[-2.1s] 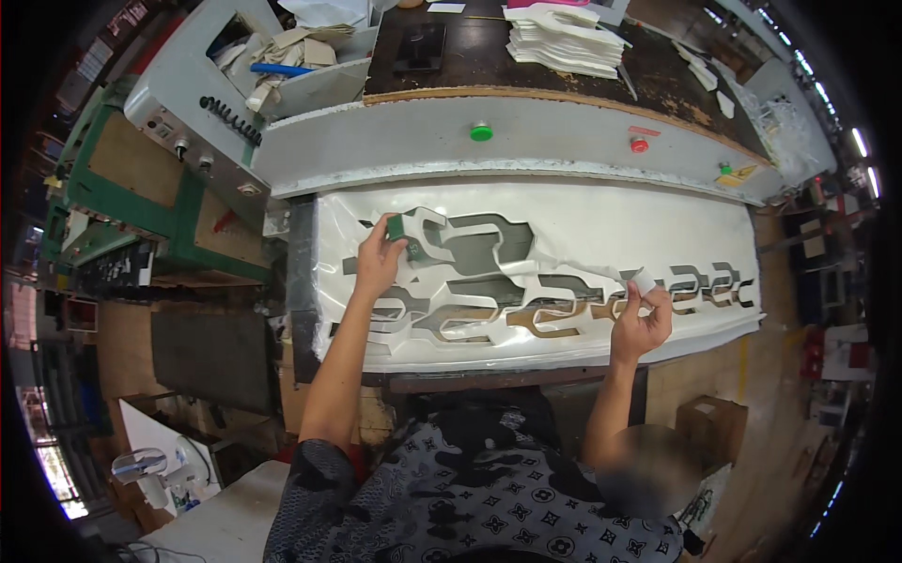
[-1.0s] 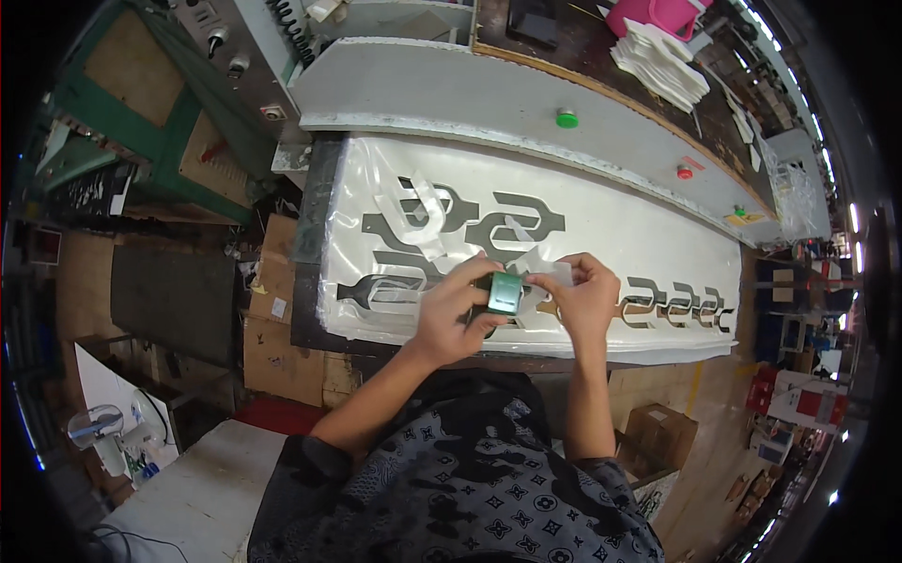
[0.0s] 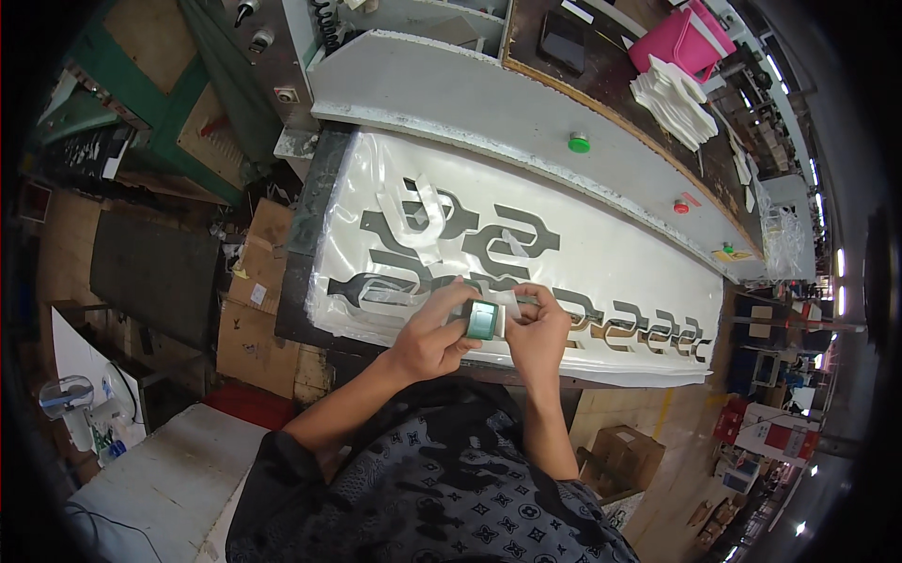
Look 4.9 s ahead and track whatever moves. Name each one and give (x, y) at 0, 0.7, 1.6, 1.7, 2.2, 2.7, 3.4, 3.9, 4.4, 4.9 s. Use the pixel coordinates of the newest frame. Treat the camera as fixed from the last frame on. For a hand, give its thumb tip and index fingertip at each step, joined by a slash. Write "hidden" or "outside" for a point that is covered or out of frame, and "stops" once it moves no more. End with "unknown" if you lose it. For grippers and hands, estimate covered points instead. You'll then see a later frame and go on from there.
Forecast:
green metal cutting die: (483, 320) (486, 327) (288, 288) (322, 294) (531, 305) (605, 281) (621, 275) stops
white forked cut piece: (513, 312) (500, 317) (592, 296) (539, 266) (456, 229) hidden hidden hidden hidden hidden
left hand: (481, 341)/(472, 323) (482, 352)/(471, 335) (283, 281)/(294, 273) (315, 286)/(326, 283) (550, 279)/(536, 282) (484, 233)/(473, 224) (495, 217)/(491, 205) (481, 243)/(479, 229) (489, 256)/(496, 229) (472, 244)/(473, 234)
right hand: (499, 307)/(507, 300) (486, 334)/(474, 333) (601, 293)/(598, 305) (566, 268)/(560, 279) (503, 341)/(523, 296) (606, 295)/(608, 274) (526, 268)/(533, 236) (524, 275)/(535, 249) (504, 269)/(500, 251) (493, 267)/(492, 249)

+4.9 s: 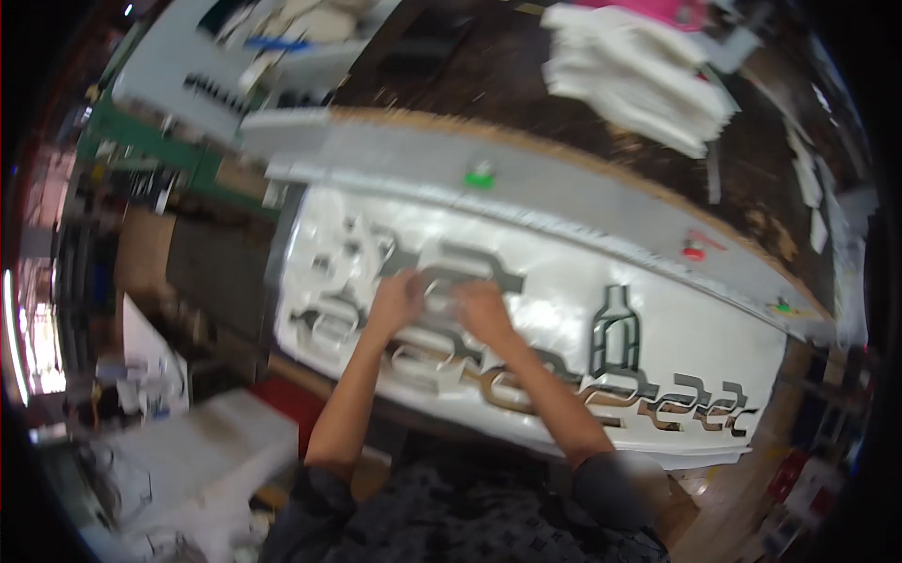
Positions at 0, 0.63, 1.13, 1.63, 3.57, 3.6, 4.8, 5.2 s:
green metal cutting die: (616, 335) (616, 335) (616, 335) (610, 329) (551, 295) (550, 294) (562, 300) (564, 299)
right hand: (448, 314)/(450, 294) (477, 350)/(483, 320) (486, 359)/(489, 333) (556, 348)/(583, 324) (561, 330)/(578, 315) (560, 331)/(578, 316) (567, 329)/(588, 314) (569, 328)/(594, 312)

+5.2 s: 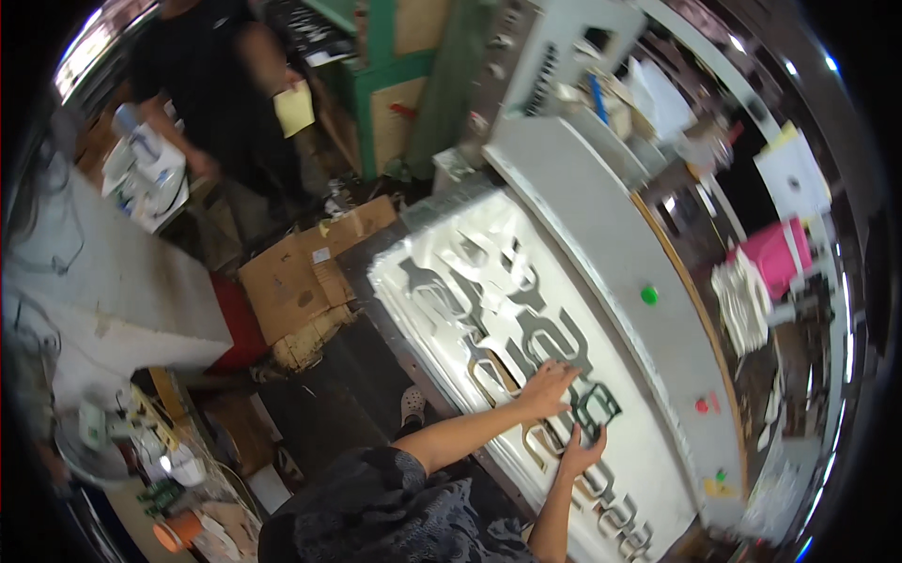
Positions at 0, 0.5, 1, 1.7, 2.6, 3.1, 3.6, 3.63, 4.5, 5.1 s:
green metal cutting die: (589, 404) (588, 401) (591, 401) (589, 400) hidden hidden (627, 380) (627, 380) (612, 362) (505, 360)
white forked cut piece: hidden hidden hidden hidden hidden hidden hidden hidden (577, 418) (583, 400)
layered white sheets with cutouts: (561, 383) (561, 383) (561, 383) (561, 383) (611, 389) (614, 387) (602, 388) (597, 388) (564, 411) (564, 411)
dark sliding press table: (475, 452) (475, 452) (475, 452) (475, 452) (552, 434) (558, 429) (546, 436) (541, 439) (494, 485) (494, 485)
left hand: (568, 407)/(576, 366) (558, 387)/(567, 368) (559, 399)/(570, 362) (561, 401)/(570, 365) (629, 304)/(611, 295) (552, 431)/(557, 411) (531, 437)/(540, 420) (528, 442)/(534, 424) (599, 397)/(607, 376) (523, 395)/(523, 380)
right hand: (578, 427)/(601, 425) (569, 423)/(594, 421) (566, 430)/(589, 425) (565, 431)/(589, 425) (535, 452)/(566, 433) (547, 450)/(571, 435) (544, 454)/(559, 443) (540, 458)/(554, 447) (603, 438)/(605, 440) (595, 401)/(622, 396)

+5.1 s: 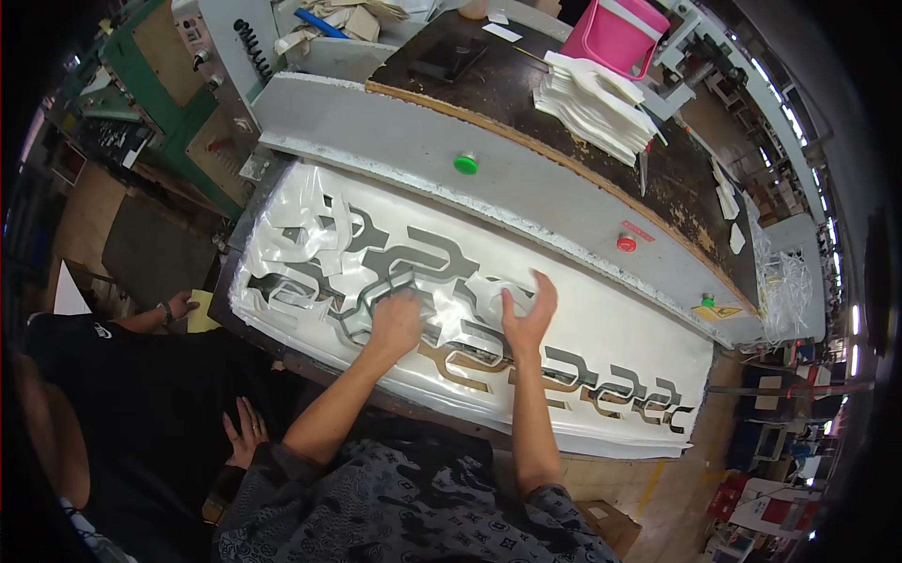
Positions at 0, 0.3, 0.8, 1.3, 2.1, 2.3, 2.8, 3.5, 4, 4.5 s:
white forked cut piece: (489, 297) (487, 292) (544, 321) (529, 318) (526, 359) (509, 356) hidden hidden hidden hidden
left hand: (426, 323)/(417, 309) (470, 323)/(466, 302) (489, 346)/(485, 306) (502, 352)/(511, 307) (514, 357)/(512, 349) (552, 258)/(541, 253) outside (588, 62)/(571, 50) (391, 305)/(387, 321) (388, 296)/(385, 310)
right hand: (502, 292)/(530, 272) (483, 296)/(495, 281) (560, 306)/(555, 306) (541, 310)/(543, 318) (518, 359)/(514, 355) (521, 374)/(515, 370) (503, 407)/(507, 393) (509, 383)/(511, 371) (511, 373)/(515, 368) (513, 375)/(518, 367)

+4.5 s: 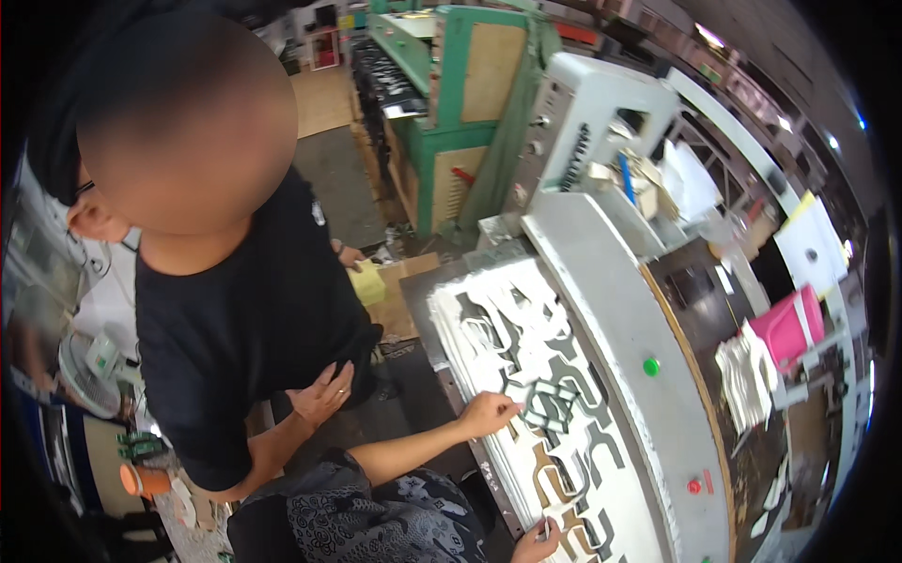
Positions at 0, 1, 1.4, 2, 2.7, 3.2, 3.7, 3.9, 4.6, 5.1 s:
green metal cutting die: (548, 407) (548, 407) (548, 407) (548, 407) (543, 417) (531, 416) (541, 401) (554, 413) (607, 512) (544, 527)
white forked cut piece: hidden hidden hidden hidden (572, 518) (554, 492) (554, 481) (545, 484) (533, 517) (560, 479)
left hand: (524, 404)/(510, 412) (528, 442)/(514, 441) (514, 450)/(499, 451) (510, 448)/(499, 447) (526, 406)/(521, 393) (495, 422)/(515, 394) (519, 421)/(510, 426) (522, 428)/(524, 428) (550, 492)/(572, 488) (535, 485)/(551, 486)
right hand: (544, 522)/(551, 520) (539, 534)/(544, 521) (546, 524)/(552, 512) (533, 523)/(537, 514) (578, 520)/(563, 518) (550, 500)/(549, 497) (548, 496)/(546, 496) (538, 488)/(535, 490) (573, 493)/(552, 477) (562, 483)/(541, 474)

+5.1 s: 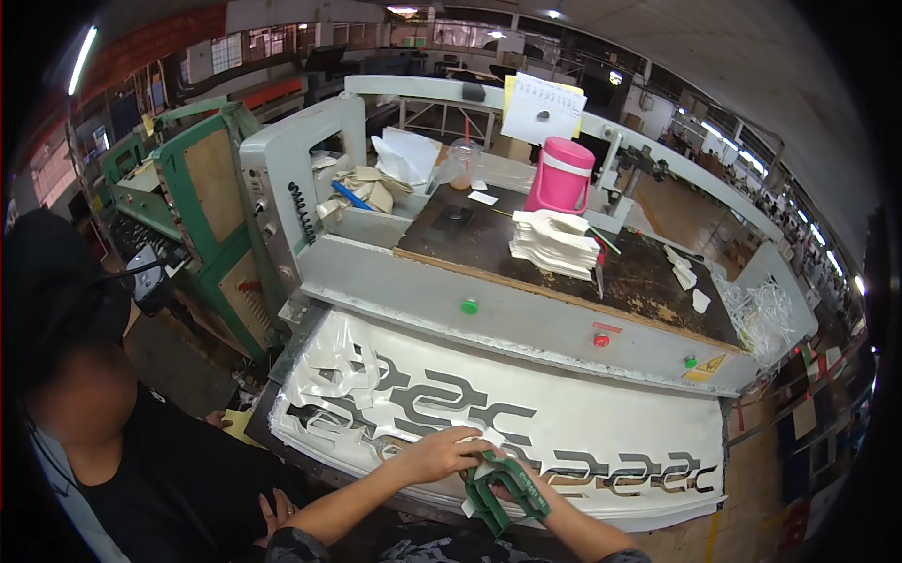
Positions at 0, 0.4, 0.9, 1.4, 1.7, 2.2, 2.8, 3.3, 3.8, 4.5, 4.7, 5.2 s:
green metal cutting die: (502, 488) (479, 499) (472, 479) (446, 458) (442, 461) (454, 459) (382, 428) (471, 465) (448, 465) (442, 474) (437, 472) (509, 417)
white forked cut piece: (486, 445) (507, 458) (506, 455) (465, 458) (464, 452) (484, 454) (635, 450) (568, 447) (467, 416) (433, 411) (420, 423) hidden
left hand: (464, 468)/(477, 458) (489, 478)/(489, 471) (474, 473)/(475, 465) (456, 466)/(460, 460) (457, 473)/(459, 463) (461, 463)/(461, 459) (406, 435)/(394, 429) (497, 459)/(490, 453) (444, 396)/(440, 394) (442, 409)/(433, 393) (429, 418)/(425, 406) (496, 438)/(486, 413)
right hand: (489, 446)/(469, 455) (508, 467)/(494, 468) (513, 467)/(507, 462) (468, 469)/(467, 449) (460, 479)/(463, 457) (491, 454)/(479, 455) (645, 449)/(634, 457) (572, 448)/(570, 448) (486, 449)/(512, 412) (442, 500)/(446, 458) (449, 496)/(451, 455) (510, 438)/(527, 404)

